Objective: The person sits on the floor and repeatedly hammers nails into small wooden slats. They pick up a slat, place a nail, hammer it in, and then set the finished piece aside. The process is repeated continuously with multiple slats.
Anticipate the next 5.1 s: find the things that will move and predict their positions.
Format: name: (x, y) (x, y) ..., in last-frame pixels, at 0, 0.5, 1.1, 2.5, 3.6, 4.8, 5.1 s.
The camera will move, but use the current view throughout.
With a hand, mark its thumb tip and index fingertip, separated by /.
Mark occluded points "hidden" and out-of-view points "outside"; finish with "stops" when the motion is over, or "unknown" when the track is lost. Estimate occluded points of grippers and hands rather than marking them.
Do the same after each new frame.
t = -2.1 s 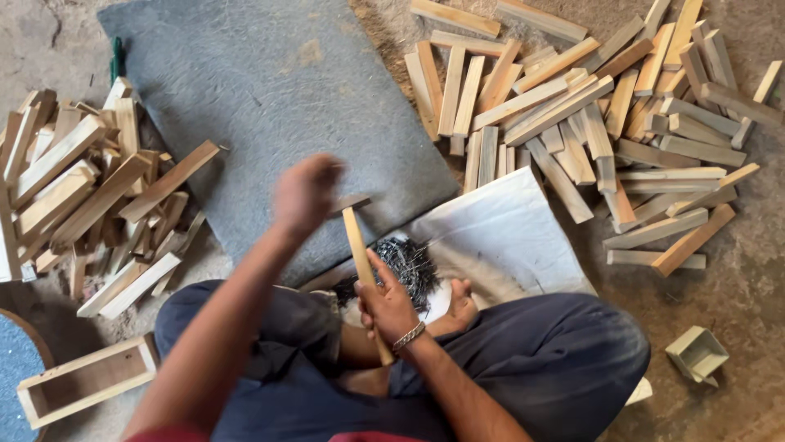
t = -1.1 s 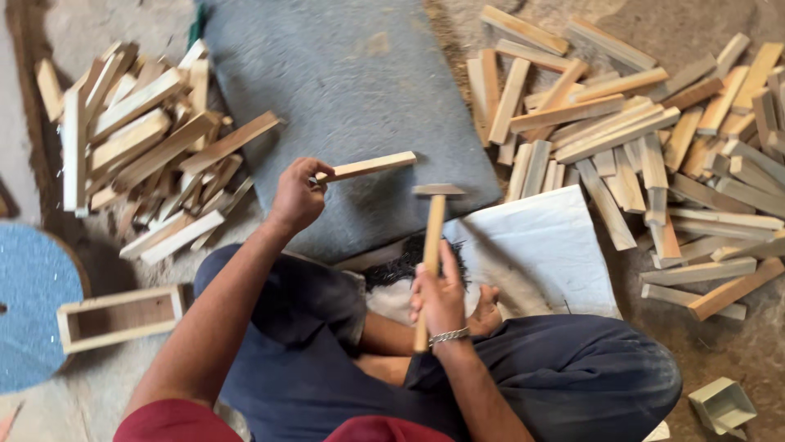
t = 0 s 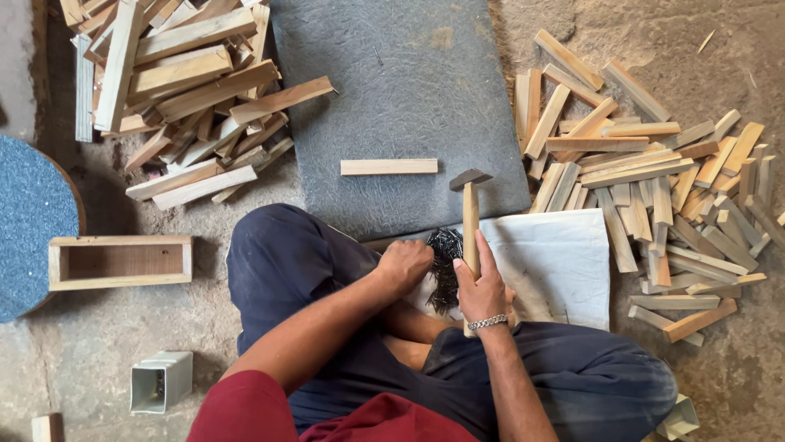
hammer with wooden handle: (471, 239) (470, 247) (471, 255) (449, 209) (454, 247) (448, 225) (471, 252)
pale wooden slat: (389, 167) (389, 167) (389, 167) (389, 167) (400, 145) (378, 172) (379, 172)
small metal nail: hidden (430, 253) (422, 180) (419, 163) hidden hidden hidden
left hand: (418, 263)/(420, 261) (433, 253)/(427, 254) (425, 184)/(427, 180) (420, 169)/(411, 125) (406, 125)/(389, 108) (408, 265)/(408, 262) (405, 264)/(404, 267)
right hand: (456, 264)/(480, 232) (457, 268)/(479, 236) (456, 272)/(479, 241) (439, 237)/(455, 201) (443, 266)/(464, 237) (440, 248)/(461, 211) (458, 272)/(482, 237)

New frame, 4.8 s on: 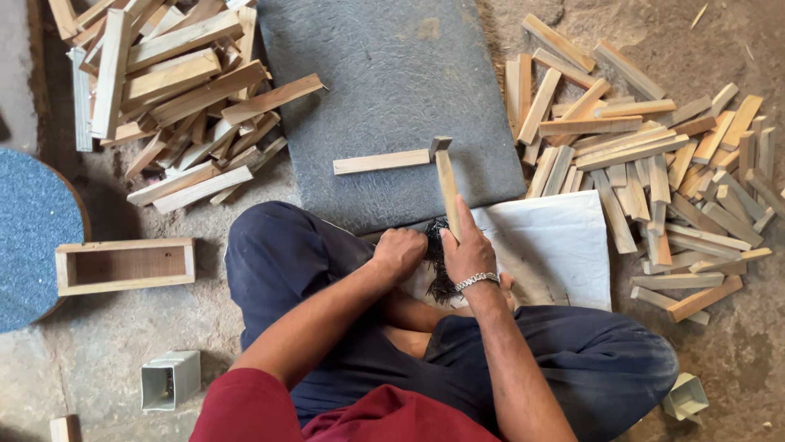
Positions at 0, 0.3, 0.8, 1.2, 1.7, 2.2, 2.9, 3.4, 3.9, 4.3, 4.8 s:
hammer with wooden handle: (451, 209) (475, 235) (484, 238) (485, 234) (486, 230) (482, 222) (496, 166) (481, 216) (470, 237) (466, 231) (461, 232)
pale wooden slat: (381, 161) (210, 209) stops
pale wooden slat: (538, 106) (538, 106) (538, 106) (538, 106) (538, 106) (538, 106) (538, 106) (538, 106) (538, 106) (538, 106) (524, 93)
small metal nail: hidden hidden hidden (435, 206) (435, 147) (435, 149) (437, 144) (436, 152) hidden hidden hidden
left hand: (415, 251)/(415, 249) (412, 251)/(411, 253) (422, 250)/(421, 244) (434, 212)/(438, 206) (438, 147)/(441, 141) (437, 145)/(441, 142) (434, 146)/(428, 101) (431, 153)/(435, 122) (260, 178)/(262, 145) (499, 143)/(498, 119) (514, 108)/(508, 108)
right hand: (444, 232)/(464, 195) (463, 255)/(485, 220) (472, 257)/(495, 224) (472, 256)/(494, 223) (473, 254)/(496, 221) (468, 246)/(492, 213) (480, 207)/(507, 173) (467, 239)/(493, 208) (459, 252)/(476, 226) (458, 244)/(470, 221) (454, 246)/(465, 221)

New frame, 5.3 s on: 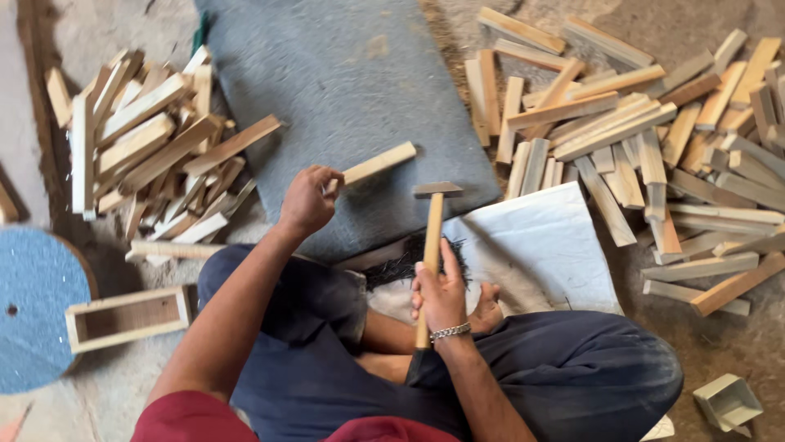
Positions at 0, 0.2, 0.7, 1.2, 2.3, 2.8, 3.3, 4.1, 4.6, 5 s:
hammer with wooden handle: (430, 254) (435, 258) (420, 219) (432, 251) (433, 248) (427, 239) (405, 204) (409, 192) (431, 247) (432, 248)
pale wooden slat: (370, 166) (366, 177) (352, 173) (342, 171) (342, 171) (342, 171) (342, 171) (342, 171) (339, 173) (343, 165)
small metal nail: hidden hidden hidden (402, 245) (386, 163) (388, 162) (387, 159) (386, 156) hidden hidden
left hand: (337, 191)/(342, 180) (323, 197)/(332, 180) (400, 262)/(400, 261) (398, 248)/(402, 243) (388, 161)/(389, 156) (388, 162)/(392, 155) (389, 163)/(375, 126) (391, 169)/(374, 121) (380, 170)/(395, 144) (319, 153)/(305, 154)
right hand: (419, 267)/(440, 239) (418, 279)/(444, 249) (409, 237)/(432, 202) (412, 271)/(436, 240) (418, 270)/(441, 241) (413, 263)/(441, 224) (396, 229)/(414, 190) (399, 226)/(414, 191) (418, 268)/(441, 231) (419, 268)/(442, 233)

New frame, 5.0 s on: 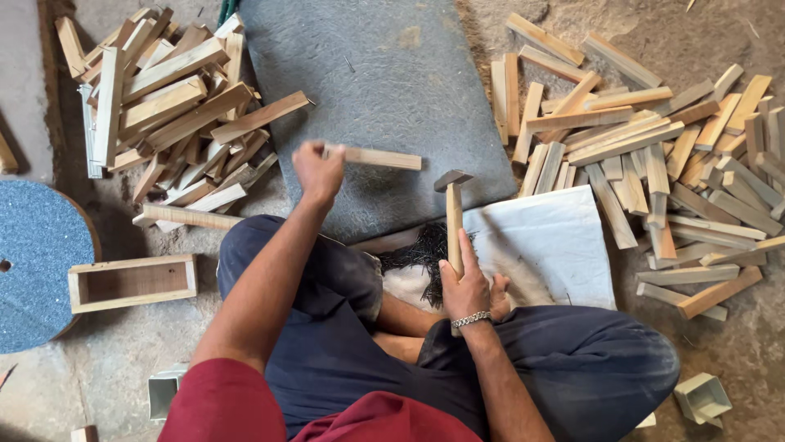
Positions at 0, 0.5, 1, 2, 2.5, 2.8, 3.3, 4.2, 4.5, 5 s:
hammer with wooden handle: (455, 243) (445, 227) (463, 247) (462, 235) (456, 232) (455, 230) (452, 225) (459, 219) (455, 212) (427, 174)
small metal nail: hidden hidden hidden (415, 250) (416, 255) (418, 249) (408, 214) (405, 137) stops
left hand: (341, 143)/(326, 143) (407, 263)/(407, 259) (407, 270)/(412, 267) (413, 253)/(412, 241) (413, 257)/(418, 246) (419, 253)/(421, 245) (407, 210)/(409, 204) (406, 136)/(406, 131) (407, 136)/(410, 128) (405, 136)/(391, 91)
right hand: (441, 263)/(464, 229) (435, 250)/(458, 212) (450, 267)/(474, 233) (446, 257)/(473, 224) (441, 256)/(467, 222) (441, 255)/(467, 221) (438, 251)/(465, 215) (444, 251)/(471, 215) (440, 241)/(466, 205) (419, 204)/(435, 162)

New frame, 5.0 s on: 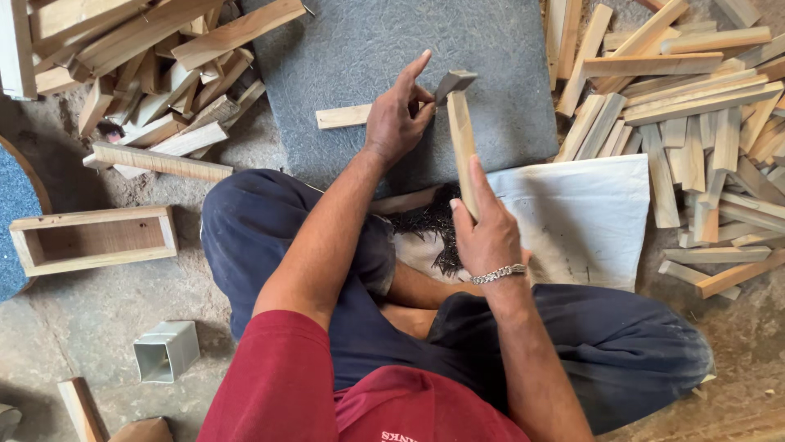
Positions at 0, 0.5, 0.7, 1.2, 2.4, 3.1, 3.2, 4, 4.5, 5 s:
hammer with wooden handle: (466, 166) (476, 160) (519, 150) (503, 222) hidden hidden hidden (487, 248) (499, 248) (497, 259)
pale wooden slat: (372, 114) (372, 114) (372, 114) (396, 117) (136, 226) stops
orange-brown wooden slat: (569, 32) (569, 32) (569, 32) (569, 32) (562, 42) (539, 48) (529, 55) (397, 155) (386, 158) (386, 158)
left hand: (433, 106)/(422, 48) (436, 106)/(418, 41) (430, 109)/(417, 47) (433, 125)/(446, 93) (573, 66)/(551, 52) (547, 52)/(548, 33) (545, 62)/(539, 48) (397, 175)/(397, 153) (434, 246)/(434, 238) (438, 258)/(435, 258)
right hand: (452, 201)/(478, 152) (463, 200)/(486, 153) (483, 204)/(524, 170) (483, 246)/(518, 211) (467, 263)/(497, 220) (471, 260)/(485, 218) (469, 259)/(482, 218) (480, 260)/(485, 233) (476, 276)/(492, 245) (477, 287)/(495, 248)

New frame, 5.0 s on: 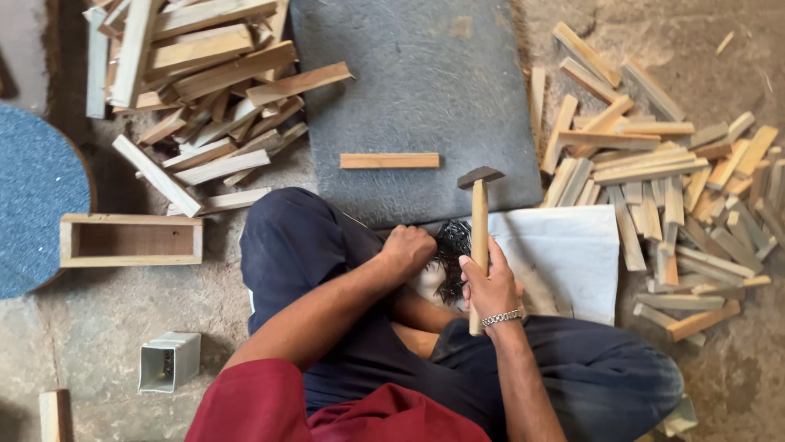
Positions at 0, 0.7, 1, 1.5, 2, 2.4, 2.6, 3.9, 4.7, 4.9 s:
hammer with wooden handle: (480, 239) (487, 245) (487, 244) (487, 240) (484, 236) (487, 205) (479, 188) (489, 243) (487, 254) (483, 256)
orange-brown wooden slat: (389, 161) (389, 161) (389, 161) (389, 161) (389, 161) (389, 161) (389, 161) (396, 156) (406, 162) (409, 169)
small metal nail: hidden (436, 231) (440, 215) (439, 150) (438, 151) (445, 146) (444, 147) hidden hidden hidden
left hand: (424, 253)/(421, 254) (438, 229)/(433, 228) (442, 217)/(436, 210) (443, 151)/(444, 146) (442, 147)/(443, 146) (444, 148)/(451, 135) (442, 148)/(443, 112) (432, 166)/(435, 146) (407, 172)/(403, 154) (416, 169)/(417, 148)
right hand: (461, 261)/(478, 232) (470, 264)/(483, 237) (471, 262)/(486, 237) (471, 258)/(488, 234) (469, 254)/(487, 231) (470, 234)/(502, 204) (460, 215)/(495, 184) (474, 266)/(506, 237) (471, 270)/(498, 244) (476, 261)/(511, 235)

